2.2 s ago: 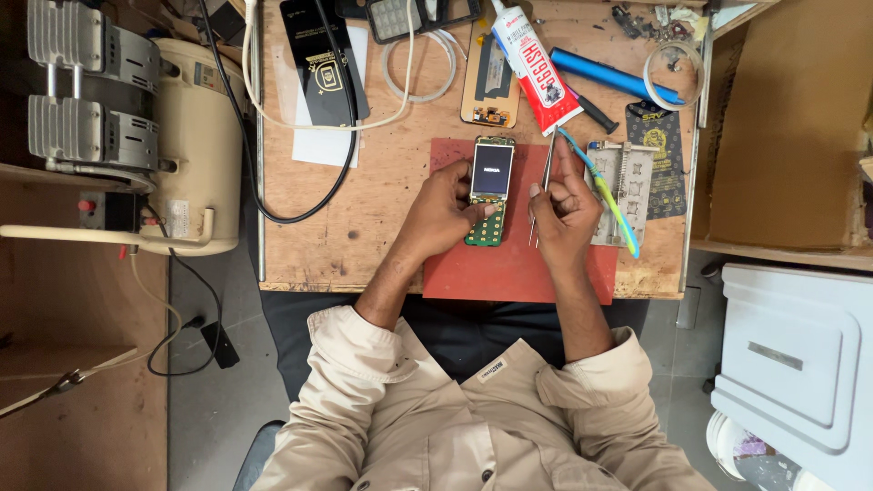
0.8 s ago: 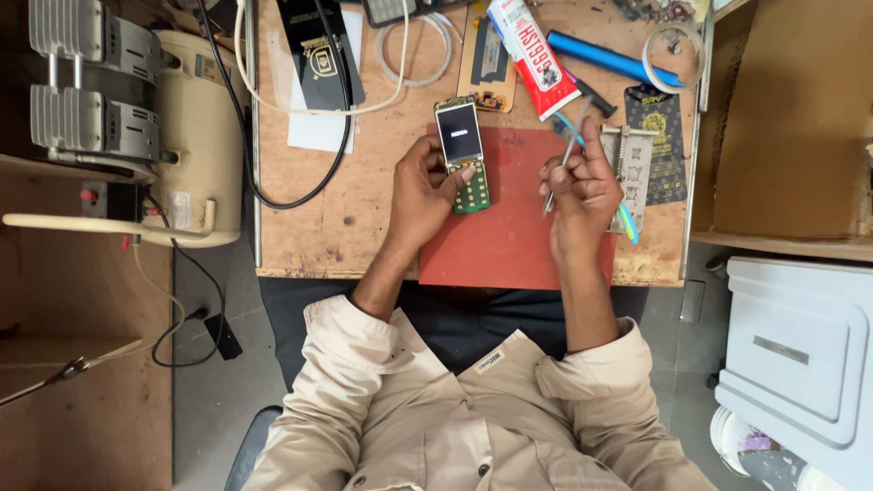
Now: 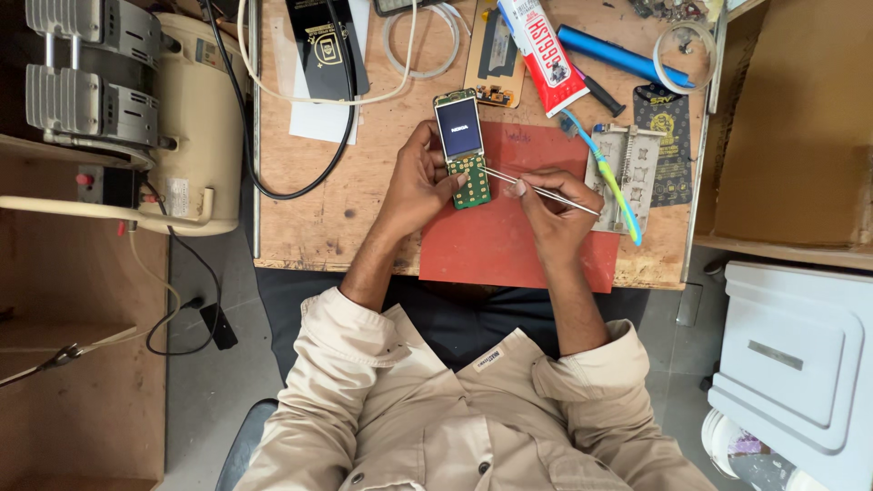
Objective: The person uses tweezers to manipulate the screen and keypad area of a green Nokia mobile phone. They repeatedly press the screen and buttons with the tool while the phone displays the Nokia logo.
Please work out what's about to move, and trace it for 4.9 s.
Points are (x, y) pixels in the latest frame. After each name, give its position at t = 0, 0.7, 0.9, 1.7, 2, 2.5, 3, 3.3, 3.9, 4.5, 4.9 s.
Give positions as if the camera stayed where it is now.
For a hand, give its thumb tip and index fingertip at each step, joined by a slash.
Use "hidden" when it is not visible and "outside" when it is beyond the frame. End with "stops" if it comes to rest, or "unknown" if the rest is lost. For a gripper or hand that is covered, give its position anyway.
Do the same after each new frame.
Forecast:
left hand: (463, 175)/(458, 134) (463, 175)/(457, 132) (460, 175)/(455, 133) (461, 176)/(457, 134) (461, 175)/(455, 134) (462, 169)/(458, 130) (459, 174)/(448, 112) (460, 177)/(456, 114) stops

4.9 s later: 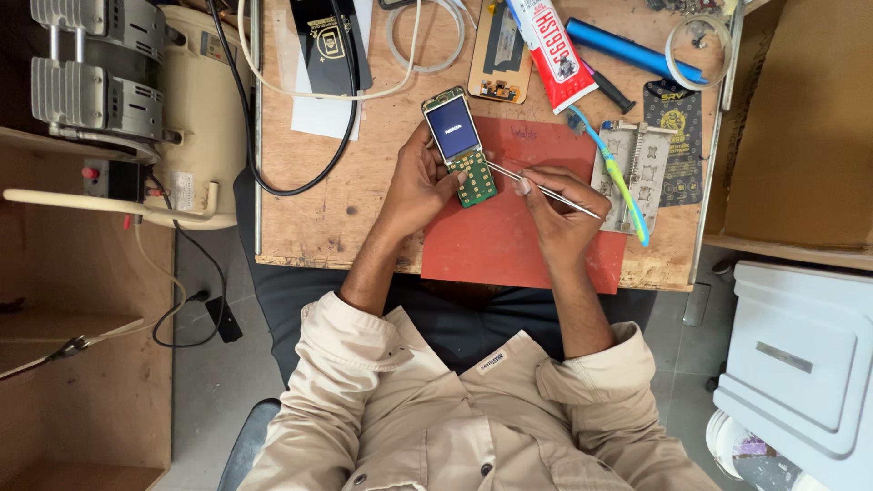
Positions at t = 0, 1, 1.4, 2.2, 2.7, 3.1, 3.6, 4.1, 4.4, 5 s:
left hand: (462, 175)/(460, 112) (462, 174)/(458, 114) (462, 172)/(459, 113) (459, 168)/(456, 130) stops
right hand: (523, 181)/(526, 171) (521, 181)/(524, 169) (528, 178)/(531, 169) (517, 175)/(517, 172) (516, 168)/(517, 167) (519, 176)/(518, 174) (524, 184)/(521, 181) (519, 184)/(516, 181) (508, 193)/(507, 178) (517, 174)/(519, 164)

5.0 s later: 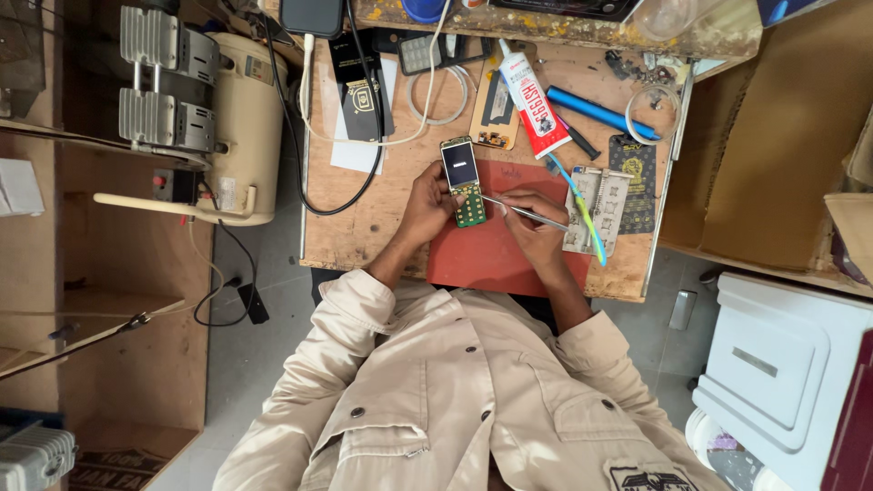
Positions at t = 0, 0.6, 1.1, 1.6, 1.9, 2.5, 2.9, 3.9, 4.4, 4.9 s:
right hand: (502, 206)/(503, 199) (501, 209)/(502, 201) (500, 210)/(501, 202) (504, 212)/(504, 204) (529, 204)/(529, 198) (513, 211)/(516, 199) (509, 212)/(511, 202) (503, 211)/(504, 203) stops

